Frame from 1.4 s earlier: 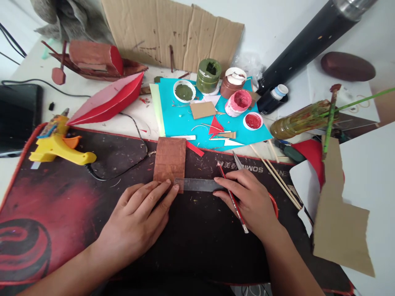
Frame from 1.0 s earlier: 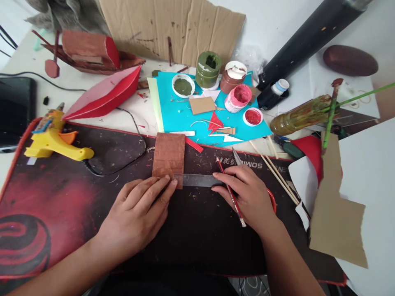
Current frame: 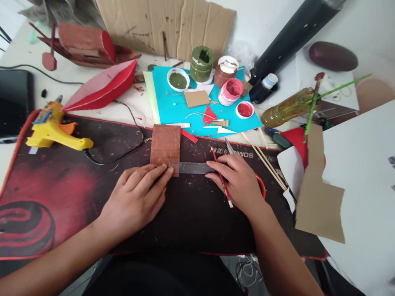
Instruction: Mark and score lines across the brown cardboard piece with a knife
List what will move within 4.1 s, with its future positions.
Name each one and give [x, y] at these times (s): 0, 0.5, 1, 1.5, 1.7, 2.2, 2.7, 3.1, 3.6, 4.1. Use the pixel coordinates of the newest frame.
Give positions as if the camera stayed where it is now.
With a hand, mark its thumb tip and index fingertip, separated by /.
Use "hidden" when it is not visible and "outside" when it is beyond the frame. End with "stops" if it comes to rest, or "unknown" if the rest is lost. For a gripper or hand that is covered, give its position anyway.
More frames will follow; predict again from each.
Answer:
red pencil: [222, 178] [221, 177] [221, 176] [221, 184] [220, 182] [204, 168] stops
clear plastic ruler: [193, 168] [192, 169] [192, 169] [190, 172] [188, 173] [179, 170] stops
right hand: [207, 173]/[204, 165] [207, 173]/[205, 164] [205, 175]/[205, 163] [207, 174]/[201, 167] [198, 170]/[195, 173] [180, 156]/[181, 167] stops

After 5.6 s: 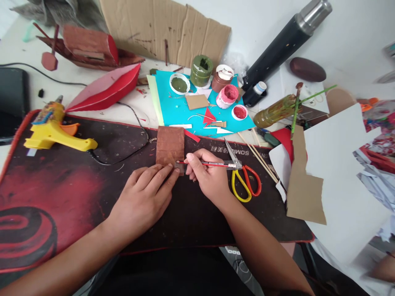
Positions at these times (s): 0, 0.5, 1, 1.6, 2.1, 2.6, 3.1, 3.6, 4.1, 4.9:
red pencil: [209, 164] [212, 163] [214, 176] [215, 159] [212, 162] [209, 161] stops
clear plastic ruler: [184, 169] [186, 169] [196, 165] [191, 176] [196, 195] stops
left hand: [168, 185]/[179, 171] [159, 180]/[167, 161] [164, 174]/[169, 157] [164, 171]/[168, 153] [162, 169]/[163, 155] stops
right hand: [187, 153]/[187, 165] [195, 149]/[192, 163] [195, 166]/[194, 178] [200, 148]/[196, 159] [194, 154]/[190, 161] [191, 149]/[187, 160] [190, 150]/[187, 161] stops

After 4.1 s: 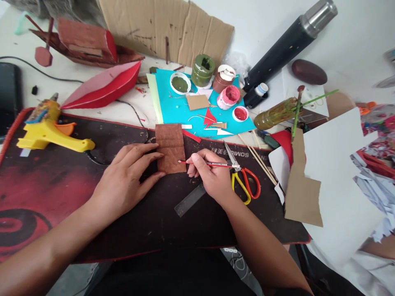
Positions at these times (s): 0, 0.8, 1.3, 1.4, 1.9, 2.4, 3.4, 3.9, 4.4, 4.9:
red pencil: [209, 164] [209, 163] [209, 163] [209, 163] [209, 163] [209, 164] [209, 163] [209, 163] [215, 163] [218, 168]
right hand: [192, 153]/[188, 165] [192, 152]/[189, 166] [192, 152]/[188, 166] [191, 153]/[188, 167] [192, 153]/[188, 167] [192, 153]/[188, 166] [192, 152]/[187, 163] [192, 153]/[187, 163] [201, 150]/[194, 160] [205, 156]/[196, 162]

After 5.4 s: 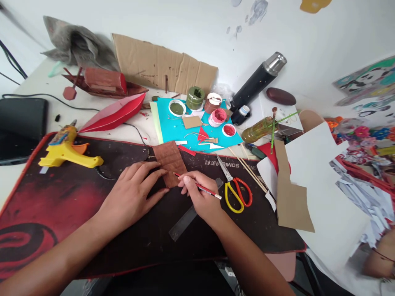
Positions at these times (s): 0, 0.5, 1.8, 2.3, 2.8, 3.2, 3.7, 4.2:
right hand: [184, 177]/[177, 182] [182, 177]/[176, 182] [186, 174]/[179, 180] [188, 173]/[181, 179] [192, 170]/[184, 177] [193, 170]/[186, 177] [187, 180]/[180, 188] [183, 181]/[176, 185]

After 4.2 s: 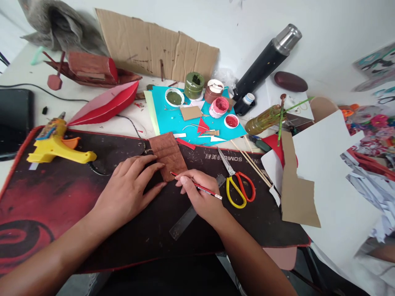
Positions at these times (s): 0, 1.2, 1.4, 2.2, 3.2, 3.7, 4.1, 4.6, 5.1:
red pencil: [196, 186] [197, 185] [198, 185] [203, 183] [206, 181] [206, 181] [204, 182] [200, 184] [197, 186]
right hand: [182, 176]/[175, 181] [182, 176]/[176, 182] [183, 175]/[177, 182] [189, 171]/[182, 178] [193, 168]/[185, 175] [193, 167]/[185, 176] [191, 169]/[184, 177] [185, 173]/[178, 180] [182, 175]/[176, 182]

